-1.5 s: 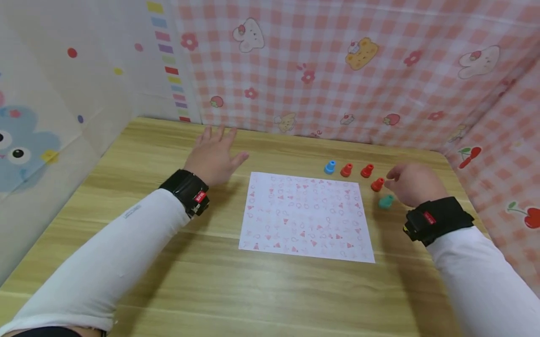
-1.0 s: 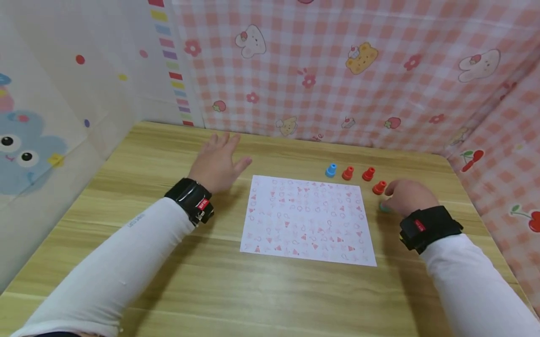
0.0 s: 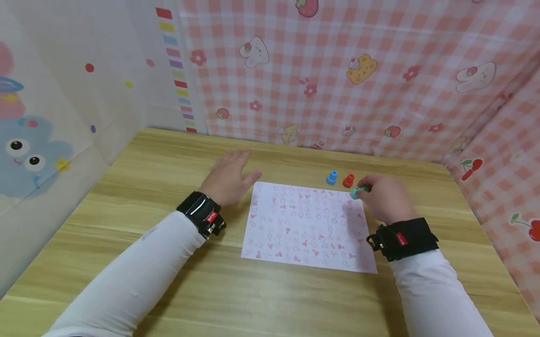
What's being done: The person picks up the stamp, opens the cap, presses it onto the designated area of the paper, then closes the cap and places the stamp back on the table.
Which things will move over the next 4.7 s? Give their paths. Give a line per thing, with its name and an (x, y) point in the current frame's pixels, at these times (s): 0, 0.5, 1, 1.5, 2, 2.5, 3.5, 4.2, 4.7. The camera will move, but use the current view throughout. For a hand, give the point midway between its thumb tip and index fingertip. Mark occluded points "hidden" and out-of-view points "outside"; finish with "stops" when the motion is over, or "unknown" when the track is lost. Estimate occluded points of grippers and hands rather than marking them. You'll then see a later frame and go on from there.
mint green stamp: (356, 193) (309, 184) (274, 185) (270, 188) (268, 188) (273, 186) (263, 180) (264, 184) (264, 186)
mint green stamp cap: hidden hidden hidden hidden hidden (257, 180) (241, 167) stops
left hand: (256, 161) (261, 169) (270, 184) (268, 189) (265, 189) (259, 182) (245, 168) stops
right hand: (352, 190) (306, 182) (274, 184) (268, 186) (268, 188) (272, 184) (262, 178) stops

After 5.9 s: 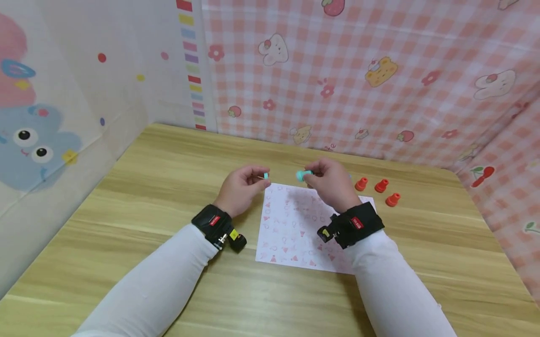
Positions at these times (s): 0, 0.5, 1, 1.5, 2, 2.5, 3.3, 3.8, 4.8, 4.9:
mint green stamp: (303, 175) (301, 182) (292, 186) (289, 188) (288, 189) (287, 192) (295, 186) (323, 188) (392, 201) (395, 202)
mint green stamp cap: (266, 175) (272, 179) (278, 183) (280, 187) (281, 189) (281, 191) hidden hidden hidden hidden
left hand: (268, 176) (274, 180) (278, 184) (280, 186) (282, 187) (282, 191) (282, 185) (277, 176) (269, 180) unknown
right hand: (301, 173) (299, 181) (291, 186) (289, 189) (287, 190) (287, 192) (294, 183) (322, 182) (385, 195) (387, 196)

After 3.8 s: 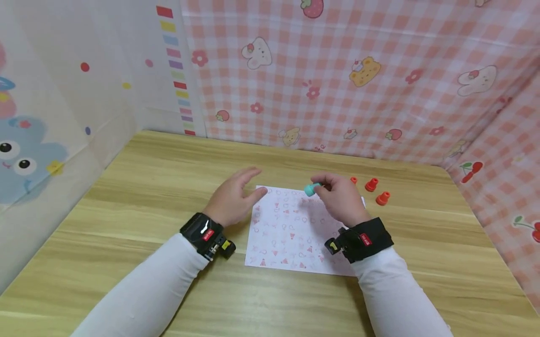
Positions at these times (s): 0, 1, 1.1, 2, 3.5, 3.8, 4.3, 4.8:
mint green stamp: (311, 189) (380, 200) (383, 201) (395, 215) hidden hidden hidden hidden
red stamp: (382, 198) (382, 198) (382, 198) (382, 198) (380, 199) (380, 200) (380, 197) (369, 188)
right hand: (310, 183) (373, 194) (376, 195) (388, 209) (376, 192) (376, 193) (376, 191) (366, 185)

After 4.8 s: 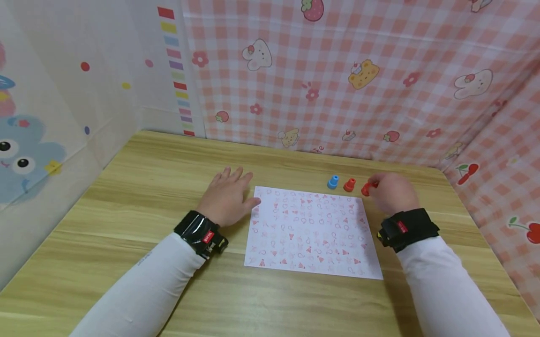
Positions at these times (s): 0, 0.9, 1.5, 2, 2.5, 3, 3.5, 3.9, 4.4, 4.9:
red stamp: (367, 189) (316, 185) (294, 188) (279, 194) (277, 194) stops
right hand: (364, 186) (315, 181) (295, 185) (280, 192) (277, 193) (274, 195) stops

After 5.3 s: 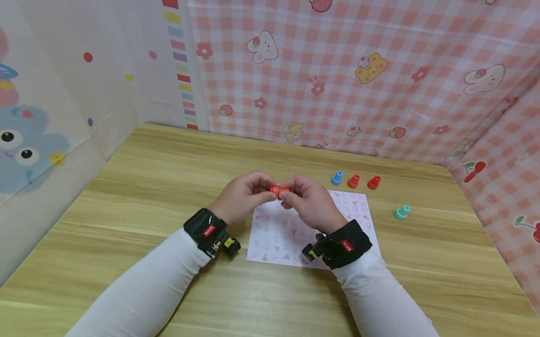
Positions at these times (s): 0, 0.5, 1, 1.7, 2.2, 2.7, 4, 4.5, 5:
red stamp: (279, 191) (279, 190) (279, 192) (286, 185) (282, 180) (275, 183) (272, 190) stops
red stamp cap: hidden hidden hidden (263, 179) (255, 173) stops
left hand: (275, 191) (274, 191) (274, 192) (265, 182) (258, 176) stops
right hand: (278, 192) (276, 192) (277, 192) (282, 186) (279, 176) (273, 180) (270, 187) stops

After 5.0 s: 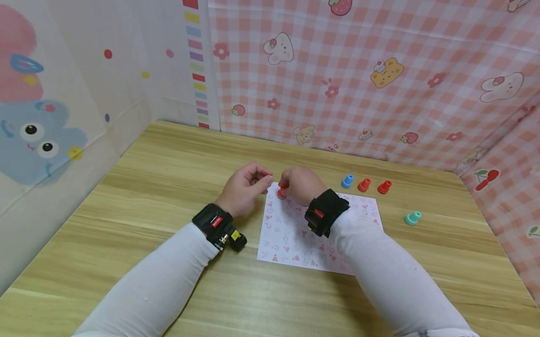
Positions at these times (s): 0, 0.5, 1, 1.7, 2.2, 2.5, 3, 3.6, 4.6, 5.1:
red stamp: (283, 192) (281, 192) (281, 193) (281, 193) (281, 193) (281, 193) (283, 192) (299, 178) (292, 188) (290, 190)
red stamp cap: (269, 174) (270, 174) (270, 174) (270, 175) (270, 175) (270, 174) (271, 175) (270, 176) (282, 187) (283, 189)
left hand: (270, 177) (270, 177) (270, 177) (271, 178) (271, 178) (271, 178) (271, 178) (272, 179) (283, 189) (284, 191)
right hand: (280, 189) (280, 188) (279, 190) (279, 190) (279, 190) (279, 191) (281, 189) (298, 177) (293, 188) (291, 190)

